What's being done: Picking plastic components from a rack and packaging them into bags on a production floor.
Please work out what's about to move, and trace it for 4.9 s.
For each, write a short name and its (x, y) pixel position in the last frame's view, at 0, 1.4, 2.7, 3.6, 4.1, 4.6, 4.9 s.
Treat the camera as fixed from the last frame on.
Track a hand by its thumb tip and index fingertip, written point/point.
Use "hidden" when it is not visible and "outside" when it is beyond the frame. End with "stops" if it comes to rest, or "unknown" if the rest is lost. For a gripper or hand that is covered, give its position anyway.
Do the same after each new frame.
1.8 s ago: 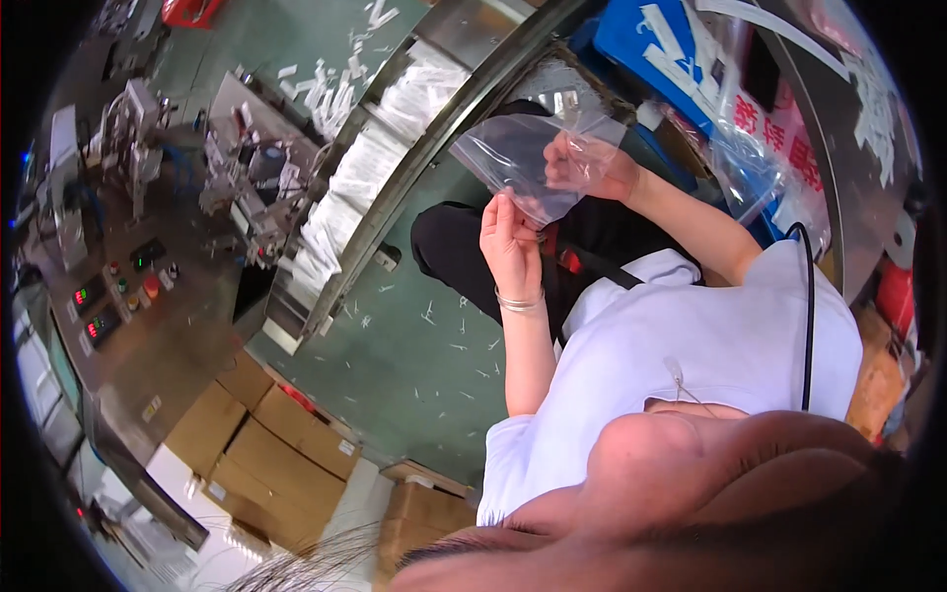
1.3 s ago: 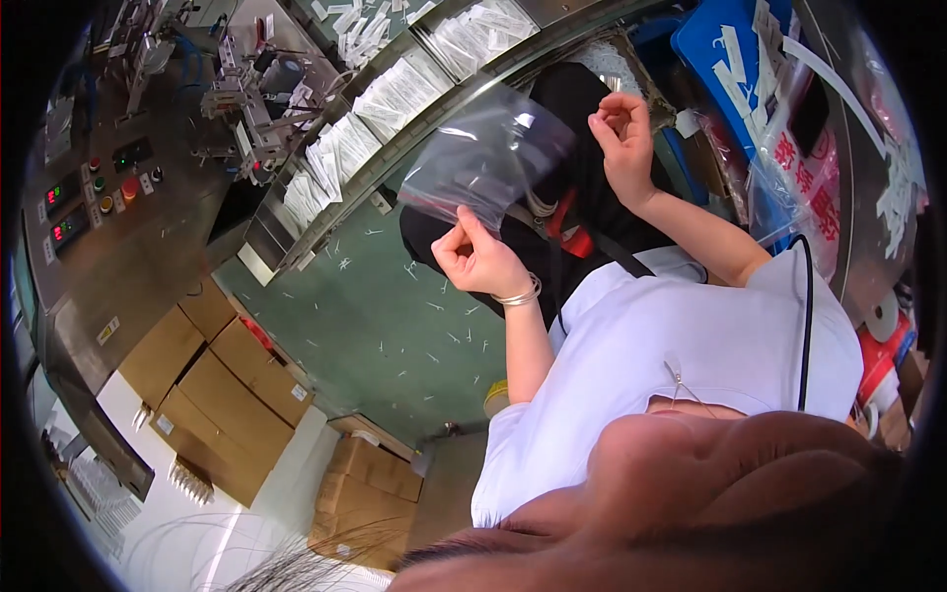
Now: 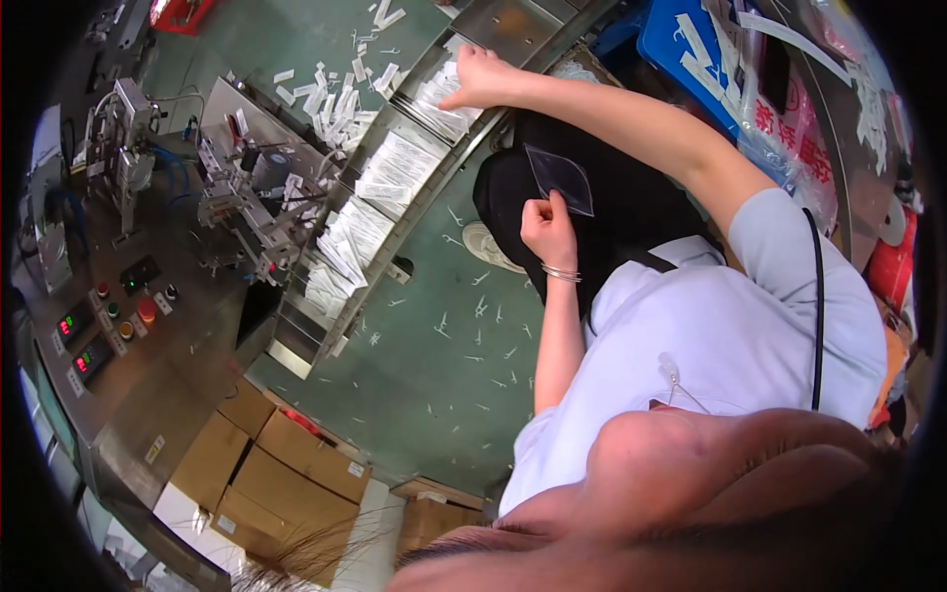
clear plastic bag: (559, 179) (573, 154) (573, 154) (573, 154) (548, 132) (559, 158) (553, 155)
bundle of white packets: (444, 98) (524, 18) (686, 26) (632, 112) (570, 155) (568, 148) (570, 145)
left hand: (555, 189)/(556, 210) (482, 5)/(503, 3) outside (616, 144)/(609, 141) (588, 156)/(587, 162) (588, 176)/(587, 179) (597, 164)/(591, 164)
right hand: (438, 110)/(453, 54) (514, 41)/(511, 5) (676, 39)/(674, 14) (637, 125)/(612, 95) (591, 164)/(567, 138) (591, 156)/(577, 141) (597, 161)/(573, 139)

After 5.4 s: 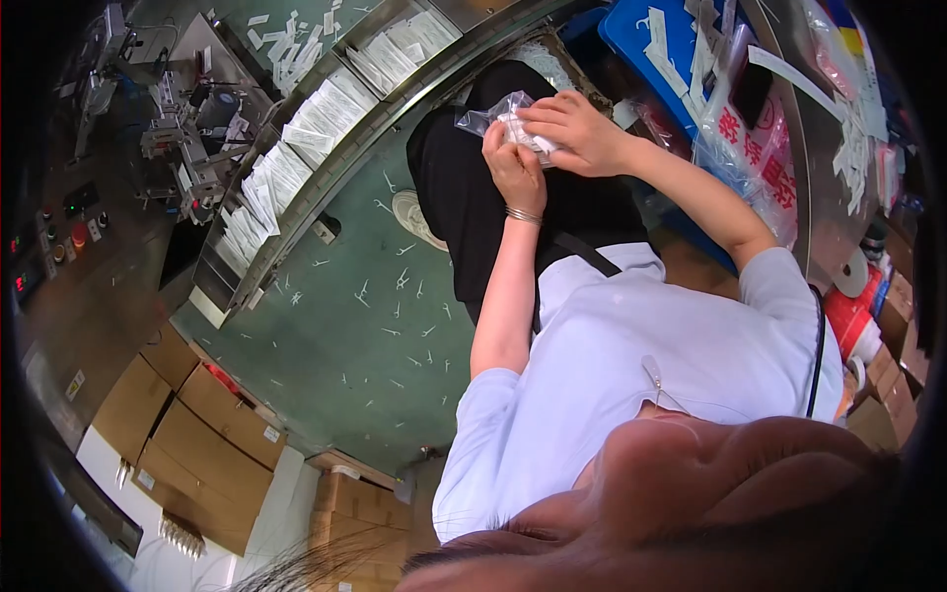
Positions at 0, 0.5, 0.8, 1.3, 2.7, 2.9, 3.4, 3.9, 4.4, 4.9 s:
bundle of white packets: (402, 50) (402, 50) (402, 50) (402, 50) (404, 63) (397, 57) (387, 49) (390, 45) (376, 53) (384, 22)
left hand: (526, 144)/(520, 143) (536, 144)/(533, 144) (531, 145)/(529, 143) (533, 140)/(525, 135) (388, 91)/(357, 90) (389, 81)/(360, 80) (391, 72)/(361, 76) (388, 74)/(359, 76) (391, 75)/(363, 77) (424, 50)/(373, 45)
right hand: (550, 152)/(529, 124) (535, 134)/(524, 117) (540, 130)/(536, 124) (547, 122)/(541, 112) (375, 66)/(433, 32) (365, 60)/(407, 53) (384, 72)/(407, 61) (392, 65)/(414, 58) (352, 67)/(361, 71) (373, 53)/(370, 38)

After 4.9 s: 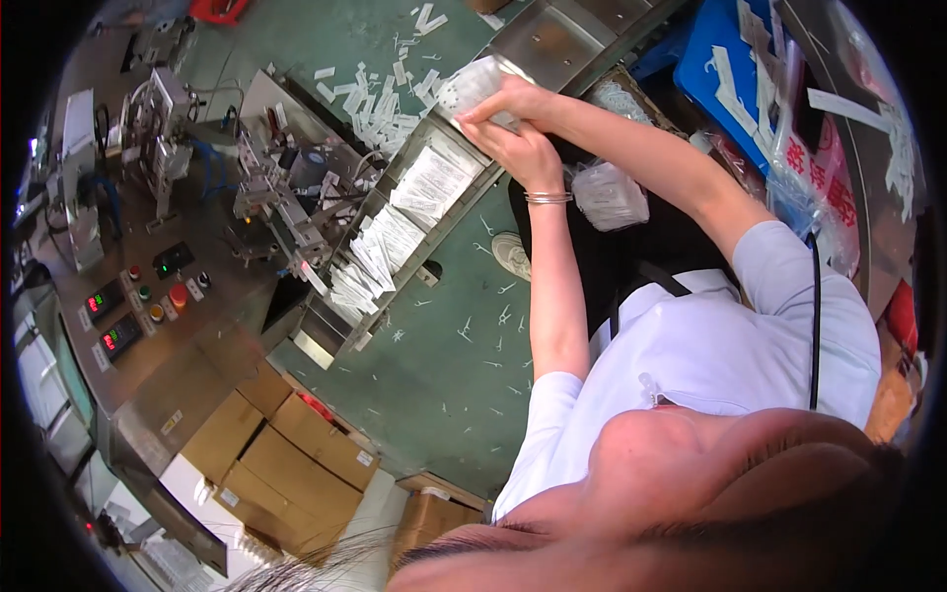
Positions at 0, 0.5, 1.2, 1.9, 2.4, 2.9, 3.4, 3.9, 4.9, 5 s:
bundle of white packets: (476, 89) (754, 69) (757, 85) (753, 86) (762, 84) (744, 119) (704, 124) (700, 132) (705, 160) (692, 162)
left hand: (518, 112)/(467, 109) (699, 29)/(710, 30) (716, 37)/(736, 44) (730, 61)/(729, 45) (737, 53)/(741, 46) (712, 91)/(724, 83) (691, 181)/(688, 176) (672, 178)/(672, 179) (647, 208)/(621, 196) (640, 199)/(623, 193)
right hand: (470, 120)/(463, 103) (716, 85)/(726, 41) (718, 114)/(758, 55) (717, 113)/(752, 53) (721, 103)/(742, 50) (725, 136)/(708, 87) (703, 113)/(680, 96) (693, 132)/(670, 97) (681, 190)/(684, 141) (677, 186)/(677, 136)

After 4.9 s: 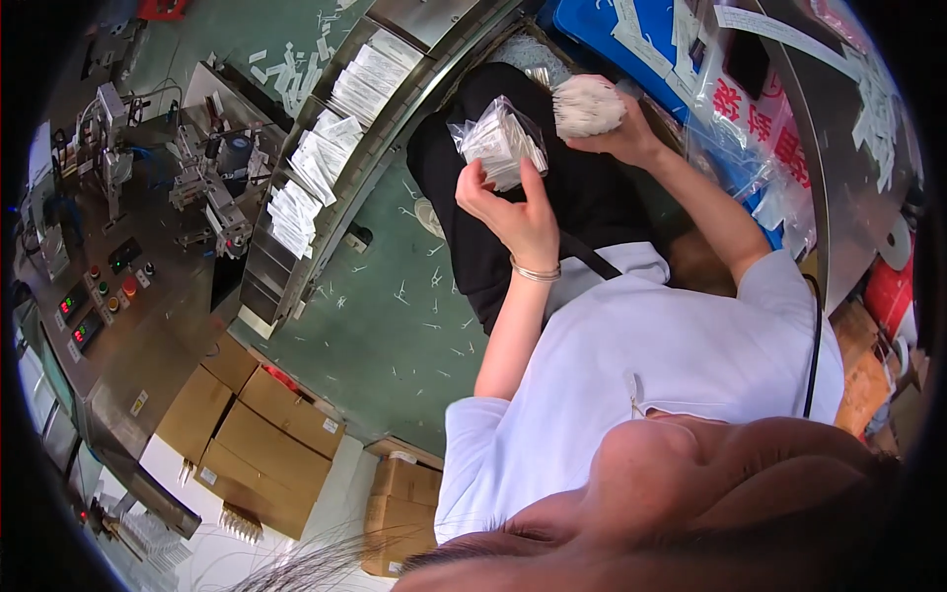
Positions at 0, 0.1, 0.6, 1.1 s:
bundle of white packets: (500, 149) (496, 146) (483, 146) (475, 148)
bundle of white packets: (587, 107) (565, 109) (501, 159) (501, 150)
left hand: (518, 165)/(488, 156) (521, 157)/(502, 152) (494, 163)/(500, 163) (497, 173)/(497, 178)
right hand: (570, 143)/(567, 88) (560, 139)/(553, 84) (509, 157)/(489, 141) (519, 158)/(502, 147)

